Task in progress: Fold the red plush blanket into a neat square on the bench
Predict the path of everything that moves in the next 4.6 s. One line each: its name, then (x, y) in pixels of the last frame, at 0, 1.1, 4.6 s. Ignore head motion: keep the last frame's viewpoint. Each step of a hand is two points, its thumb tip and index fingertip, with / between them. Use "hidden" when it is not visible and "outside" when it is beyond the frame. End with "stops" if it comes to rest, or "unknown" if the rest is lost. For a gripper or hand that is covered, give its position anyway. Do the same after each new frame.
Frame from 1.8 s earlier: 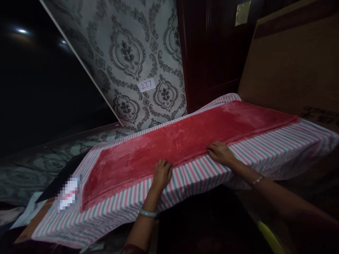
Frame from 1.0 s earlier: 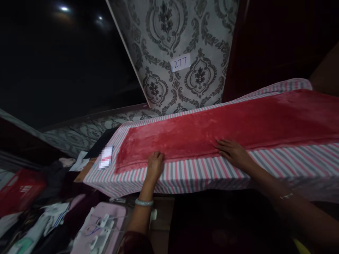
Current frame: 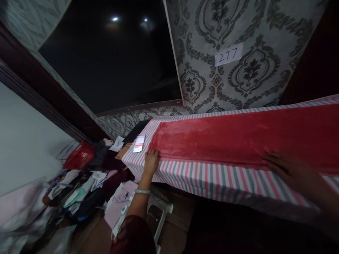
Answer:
red plush blanket: (254, 138) (283, 133) (289, 135)
left hand: (157, 156)/(160, 152) (165, 146)/(164, 139) unknown
right hand: (269, 164)/(260, 156) (264, 157)/(260, 146) (272, 140)/(272, 131)

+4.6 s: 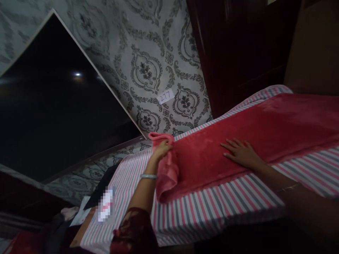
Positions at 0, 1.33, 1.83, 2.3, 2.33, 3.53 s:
red plush blanket: (230, 145) (240, 141) (240, 141) (236, 143) (235, 143) (228, 147)
right hand: (223, 153)/(220, 145) (202, 159)/(193, 152) (202, 158)/(196, 151) (188, 143)/(185, 138) (188, 143)/(184, 138) (171, 153)/(168, 145)

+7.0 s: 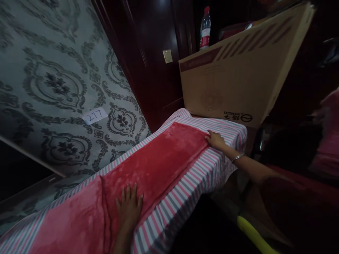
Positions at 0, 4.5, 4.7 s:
red plush blanket: (135, 180) (122, 201) (121, 202)
left hand: (138, 194)/(134, 184) (133, 168)/(138, 167) (133, 168)/(137, 166)
right hand: (206, 136)/(207, 132) (145, 161)/(145, 162) (144, 179)/(141, 178)

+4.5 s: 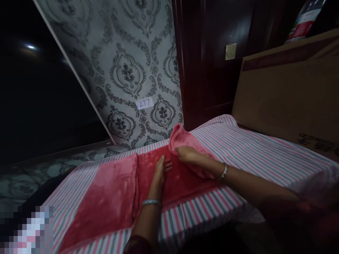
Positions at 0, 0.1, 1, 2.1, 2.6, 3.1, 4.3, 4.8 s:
left hand: (164, 156)/(169, 156) (164, 155)/(168, 155) (161, 161)/(156, 151) (167, 186)/(161, 168) (168, 193)/(161, 185) (170, 196)/(166, 187) (164, 188)/(170, 179) (166, 183)/(171, 179)
right hand: (177, 154)/(177, 154) (173, 170)/(170, 168) (172, 194)/(163, 185) (210, 180)/(204, 171) (211, 178)/(205, 171) (210, 179)/(205, 170) (202, 187)/(196, 179) (205, 176)/(203, 175)

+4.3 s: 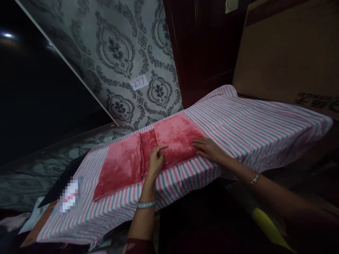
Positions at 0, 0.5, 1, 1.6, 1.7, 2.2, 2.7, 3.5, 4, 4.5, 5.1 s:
left hand: (162, 155)/(167, 147) (164, 150)/(168, 147) (165, 161)/(169, 156) (163, 164)/(169, 160) (164, 158)/(169, 154) (173, 159)/(172, 150) (170, 160)/(172, 156) (139, 154)/(139, 152) (146, 151)/(143, 146) (154, 155)/(152, 149) (164, 159)/(162, 149)
right hand: (195, 151)/(190, 146) (198, 143)/(196, 143) (201, 149)/(197, 145) (200, 147)/(198, 147) (195, 144)/(192, 141) (181, 154)/(175, 147) (171, 151)/(166, 146) (172, 153)/(167, 147) (172, 153)/(167, 147) (171, 153)/(167, 147) (194, 133)/(193, 126)

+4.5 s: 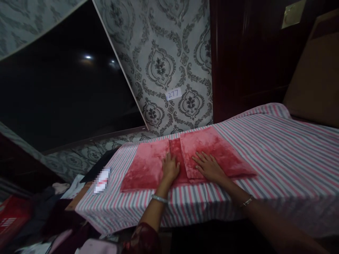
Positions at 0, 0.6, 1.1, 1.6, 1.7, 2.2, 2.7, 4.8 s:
red plush blanket: (177, 159) (177, 159) (177, 161) (178, 161) (177, 160) (178, 160) (178, 161) (151, 167)
left hand: (178, 163)/(176, 156) (188, 170)/(187, 159) (199, 182)/(198, 170) (166, 175)/(166, 173) (166, 174)/(166, 173) (171, 176)/(170, 174) (169, 173)/(170, 173) (126, 174)/(128, 177)
right hand: (196, 165)/(192, 158) (226, 150)/(225, 142) (226, 150)/(225, 149) (226, 152)/(226, 154) (227, 152)/(226, 154) (227, 152)/(227, 155) (227, 152)/(228, 156) (127, 163)/(128, 161)

